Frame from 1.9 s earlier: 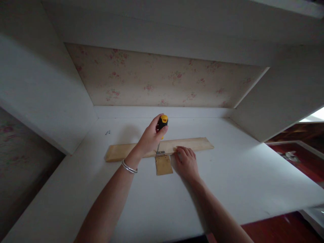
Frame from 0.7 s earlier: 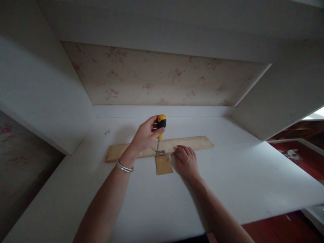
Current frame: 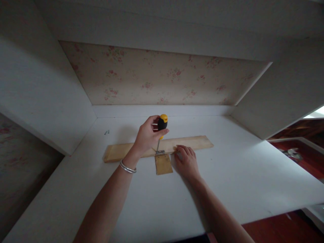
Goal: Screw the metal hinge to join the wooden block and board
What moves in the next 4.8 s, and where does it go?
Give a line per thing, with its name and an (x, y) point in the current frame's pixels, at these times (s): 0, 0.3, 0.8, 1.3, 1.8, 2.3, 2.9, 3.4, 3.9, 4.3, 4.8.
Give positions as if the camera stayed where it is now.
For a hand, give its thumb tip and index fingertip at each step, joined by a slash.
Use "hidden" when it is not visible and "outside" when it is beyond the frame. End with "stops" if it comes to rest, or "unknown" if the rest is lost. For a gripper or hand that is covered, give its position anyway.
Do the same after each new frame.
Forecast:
yellow and black screwdriver: (161, 130) (160, 128) (161, 129) (162, 130) (161, 131) (162, 131) (162, 130) (163, 130) (162, 129) (158, 132) (155, 133)
small metal screw: (156, 154) (156, 154) (156, 154) (156, 154) (156, 154) (157, 154) (157, 154) (156, 154) (154, 156) (152, 157) (151, 158)
left hand: (168, 130)/(161, 118) (168, 128)/(162, 115) (167, 128)/(162, 116) (167, 127)/(165, 117) (167, 128)/(163, 118) (166, 127)/(164, 117) (165, 132)/(164, 119) (168, 132)/(164, 120) (169, 133)/(165, 126) (169, 133)/(164, 132) (168, 133)/(164, 135)
right hand: (177, 155)/(175, 149) (178, 156)/(175, 149) (178, 156)/(175, 149) (178, 156)/(175, 149) (177, 156)/(175, 149) (177, 156)/(175, 148) (178, 156)/(175, 149) (177, 156)/(175, 149) (168, 114)/(172, 119) (157, 123)/(165, 120) (155, 129)/(157, 125)

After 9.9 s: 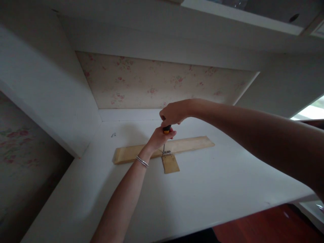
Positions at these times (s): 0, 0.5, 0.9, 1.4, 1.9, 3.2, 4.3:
left hand: (176, 132)/(173, 134) (176, 132)/(172, 133) (176, 132)/(173, 134) (177, 132)/(173, 135) (164, 149)/(163, 133) (161, 152)/(162, 145) (162, 152)/(161, 144)
right hand: (164, 128)/(168, 124) (161, 126)/(168, 124) (162, 126)/(168, 123) (166, 127)/(163, 123) (162, 129)/(167, 125) (164, 124)/(158, 122) (162, 126)/(158, 124)

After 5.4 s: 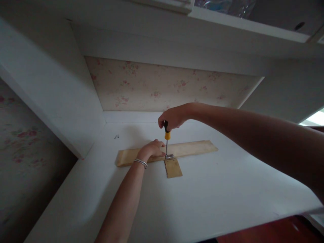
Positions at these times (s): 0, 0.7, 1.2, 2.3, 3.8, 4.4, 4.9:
yellow and black screwdriver: (168, 135) (170, 135) (168, 135) (168, 135) (206, 138) (205, 156) (204, 158)
small metal screw: (166, 158) (166, 157) (166, 157) (168, 157) (174, 156) (182, 159) hidden
left hand: (165, 156)/(164, 148) (165, 156)/(164, 147) (165, 156)/(165, 147) (165, 156)/(164, 148) (169, 155)/(169, 157) (175, 155)/(173, 158) (176, 154)/(168, 155)
right hand: (168, 131)/(162, 129) (167, 130)/(163, 126) (169, 133)/(164, 129) (171, 130)/(162, 128) (220, 143)/(215, 139) (213, 165)/(215, 163) (212, 167)/(213, 164)

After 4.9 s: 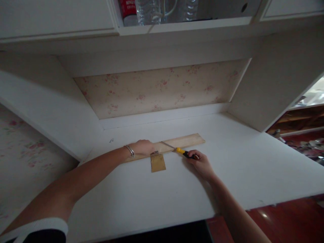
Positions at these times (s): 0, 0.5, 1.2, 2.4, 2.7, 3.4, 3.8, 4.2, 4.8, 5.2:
yellow and black screwdriver: (181, 151) (182, 151) (182, 151) (179, 150) (179, 150) (172, 134) (154, 134) (148, 136) stops
small metal screw: hidden hidden (152, 154) (108, 142) stops
right hand: (187, 159)/(190, 157) (188, 159)/(190, 157) (187, 158)/(190, 157) (186, 155)/(188, 153) (186, 156)/(188, 152) (175, 117)/(177, 121) (156, 116)/(157, 123) (148, 119)/(150, 126) (138, 121)/(145, 126) (144, 131)/(146, 126)

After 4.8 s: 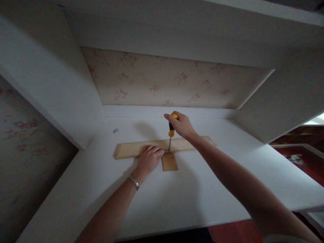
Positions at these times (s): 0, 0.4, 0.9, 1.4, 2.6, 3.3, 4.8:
right hand: (166, 115)/(171, 122) (168, 127)/(172, 122) (172, 132)/(175, 126) (168, 129)/(177, 126) (167, 127)/(181, 128) (168, 129)/(175, 126) (168, 132)/(173, 125)

